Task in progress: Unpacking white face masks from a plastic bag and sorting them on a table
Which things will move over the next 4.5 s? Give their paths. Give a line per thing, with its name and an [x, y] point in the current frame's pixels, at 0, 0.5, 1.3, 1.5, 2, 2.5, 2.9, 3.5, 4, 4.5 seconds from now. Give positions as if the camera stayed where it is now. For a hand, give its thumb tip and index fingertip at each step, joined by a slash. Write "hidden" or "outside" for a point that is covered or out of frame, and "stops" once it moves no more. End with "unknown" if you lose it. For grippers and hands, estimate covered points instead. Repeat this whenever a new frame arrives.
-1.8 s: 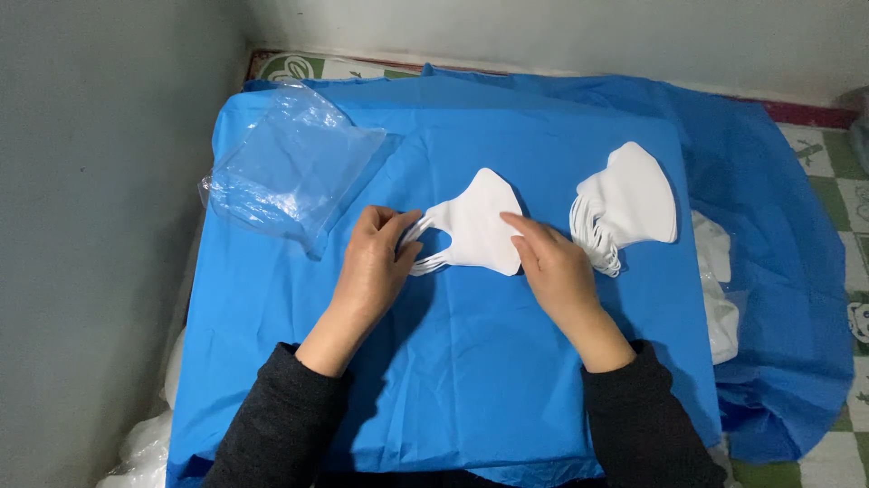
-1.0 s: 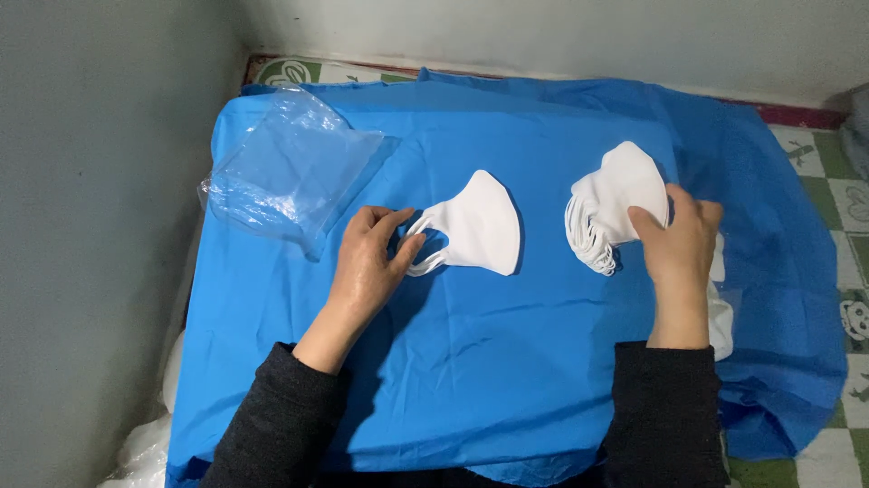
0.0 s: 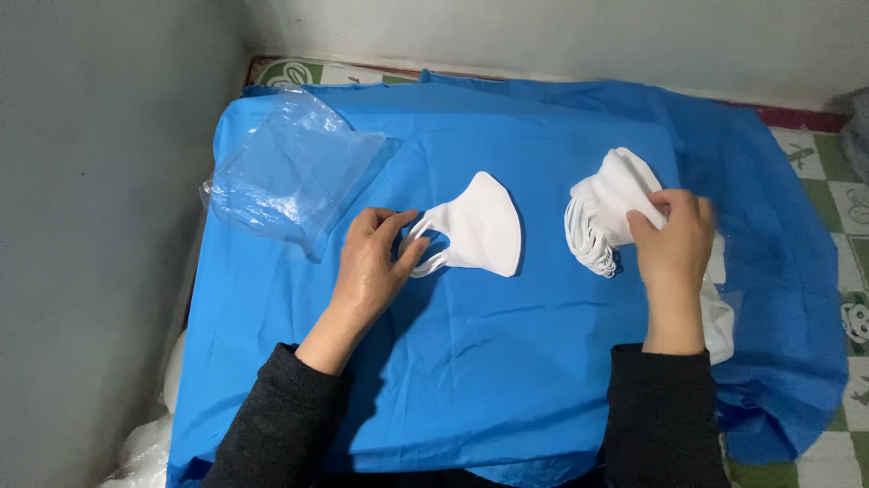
white face mask: [623, 194] [518, 222] [481, 222] stops
left hand: [423, 241]/[414, 211] [462, 271]/[433, 188] [412, 242]/[414, 213] [409, 238]/[415, 216] [425, 235]/[415, 208] stops
right hand: [635, 217]/[652, 200] [539, 254]/[548, 206] [509, 236]/[505, 209] [509, 237]/[500, 215] [650, 204]/[666, 178] [640, 210]/[670, 189] [662, 205]/[670, 187] [659, 207]/[667, 177] [647, 211]/[661, 182] [647, 209]/[655, 191]

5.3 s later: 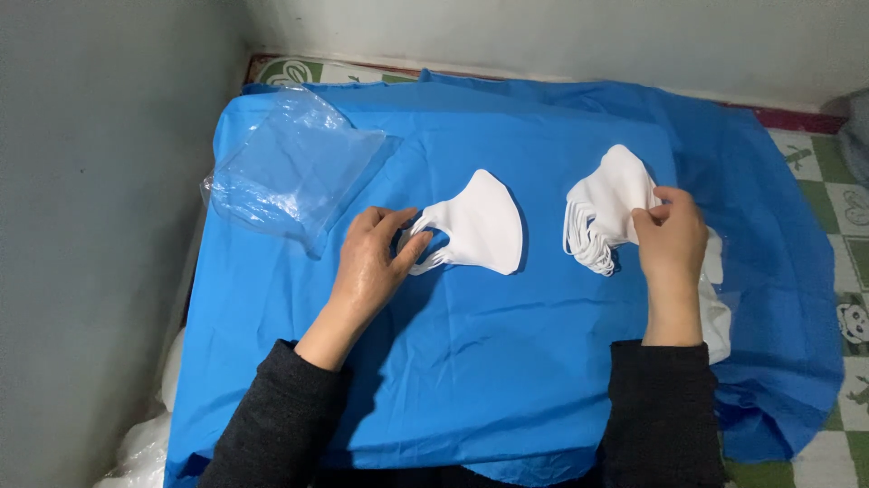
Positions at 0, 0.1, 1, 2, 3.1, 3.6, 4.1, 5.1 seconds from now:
white face mask: [615, 194] [613, 194] [494, 216] [483, 224] [483, 224] hidden hidden hidden
white face mask: hidden hidden [626, 194] [626, 194] [616, 186] [502, 220] [484, 220] [482, 225]
left hand: [426, 233]/[413, 212] [428, 234]/[413, 212] [413, 227]/[413, 192] [424, 237]/[415, 212] [430, 238]/[418, 204] [439, 252]/[425, 188] [416, 236]/[419, 208] [426, 237]/[411, 204]
right hand: [640, 213]/[657, 194] [640, 212]/[657, 192] [527, 235]/[536, 202] [555, 214]/[555, 198] [654, 201]/[655, 196] [542, 241]/[550, 202] [522, 232]/[518, 201] [642, 213]/[675, 191]

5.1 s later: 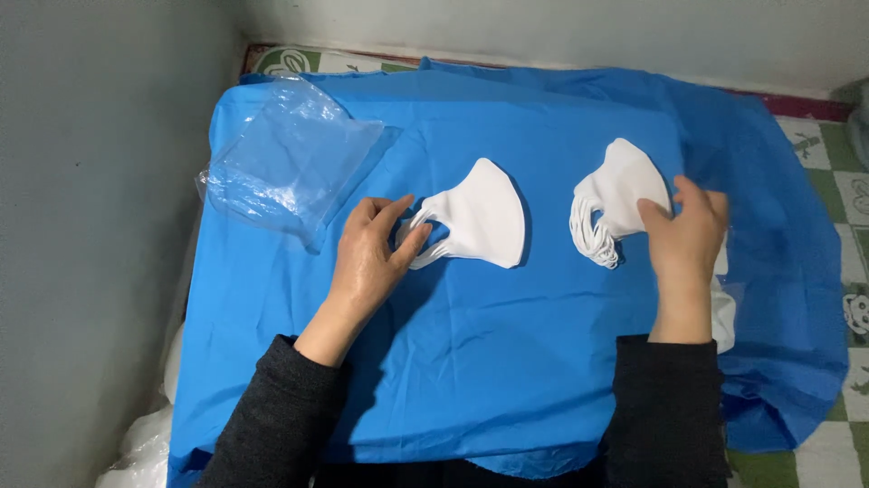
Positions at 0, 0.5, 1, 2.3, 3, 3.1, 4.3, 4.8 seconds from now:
white face mask: [627, 186] [623, 187] [631, 182] [487, 206] [482, 214] [479, 207] stops
right hand: [646, 201]/[679, 179] [636, 204]/[662, 189] [648, 205]/[671, 173] [524, 222]/[527, 189] [523, 224]/[515, 208] [563, 210]/[560, 193] [642, 210]/[673, 172] [648, 205]/[661, 180]

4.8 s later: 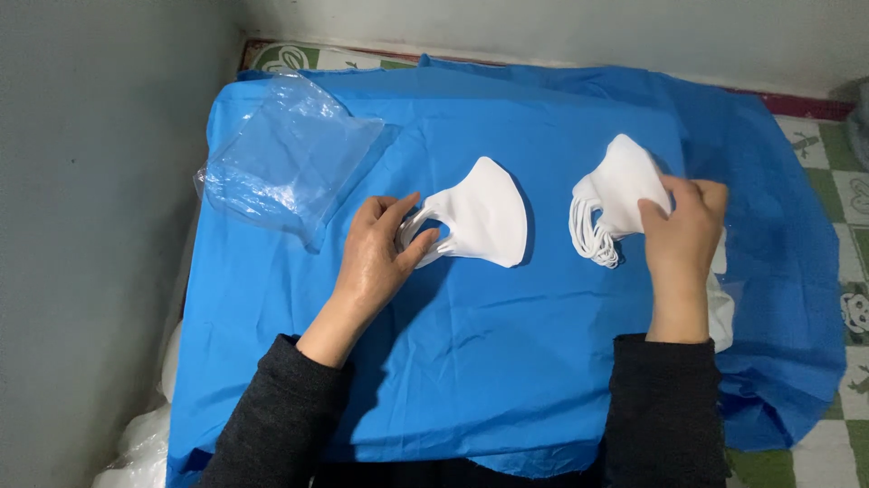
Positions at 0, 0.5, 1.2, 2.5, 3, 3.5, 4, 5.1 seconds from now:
white face mask: [626, 182] [522, 225] [485, 208] [484, 213] [484, 213] hidden hidden hidden
white face mask: hidden [632, 186] [632, 186] [626, 188] [620, 189] [510, 218] [488, 208] [483, 213]
left hand: [433, 233]/[415, 194] [476, 274]/[433, 172] [414, 224]/[419, 195] [428, 230]/[413, 195] [432, 232]/[420, 193] [456, 251]/[431, 178] [415, 222]/[420, 192] [429, 228]/[413, 189]
right hand: [648, 204]/[662, 178] [568, 227]/[569, 234] [523, 214]/[511, 195] [642, 204]/[670, 181] [669, 196]/[673, 191] [557, 234]/[574, 188] [534, 220]/[529, 189] [651, 200]/[682, 169]

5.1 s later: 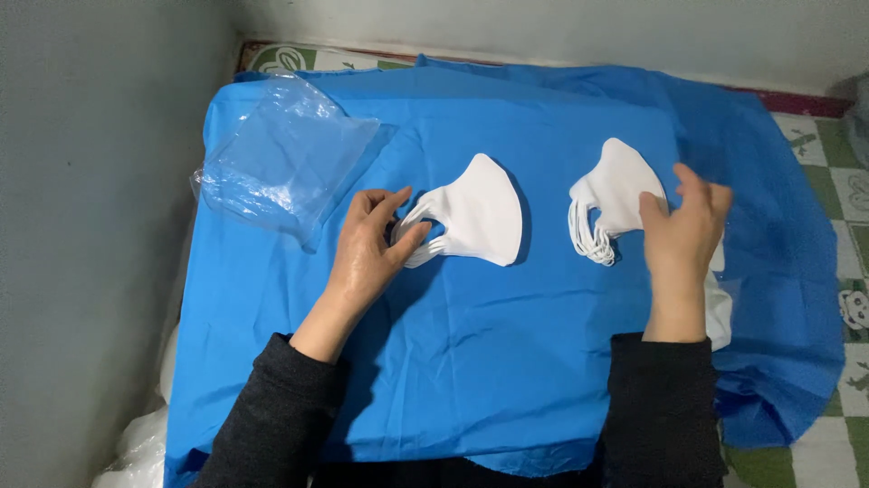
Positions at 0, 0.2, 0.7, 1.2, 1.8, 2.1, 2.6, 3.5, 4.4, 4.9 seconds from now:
white face mask: [622, 186] [623, 185] [618, 186] [615, 186] [595, 180] [607, 178] [508, 206] [482, 209] stops
right hand: [647, 198]/[677, 166] [635, 201]/[664, 178] [631, 204]/[655, 186] [627, 207]/[650, 206] [636, 185]/[644, 156] [643, 200]/[647, 176] [542, 224]/[552, 208] [514, 222]/[512, 193] [626, 193]/[636, 171] [640, 201]/[658, 184]

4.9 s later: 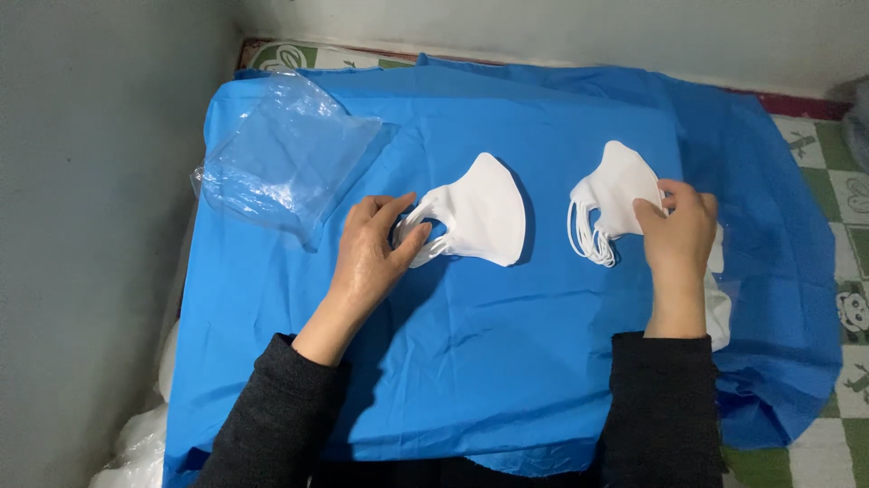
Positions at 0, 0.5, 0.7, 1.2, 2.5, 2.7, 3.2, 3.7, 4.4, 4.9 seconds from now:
white face mask: [622, 187] [625, 183] [618, 178] [515, 206] [484, 210] [484, 210] [484, 210] [484, 210] hidden hidden
white face mask: hidden hidden hidden [624, 184] [624, 184] [622, 187] [621, 186] [622, 178] [503, 198] [486, 204]
left hand: [424, 226]/[414, 194] [427, 228]/[415, 194] [430, 227]/[420, 185] [439, 237]/[428, 181] [424, 226]/[412, 193] [422, 225]/[408, 191] [423, 224]/[409, 190] [428, 227]/[414, 189] [417, 217]/[408, 176] [414, 222]/[415, 194]
right hand: [641, 201]/[659, 185] [653, 199]/[656, 197] [655, 189]/[659, 182] [552, 223]/[557, 196] [633, 191]/[640, 172] [650, 202]/[667, 181] [645, 204]/[661, 185] [659, 194]/[661, 192] [544, 220]/[550, 191] [527, 217]/[524, 188]

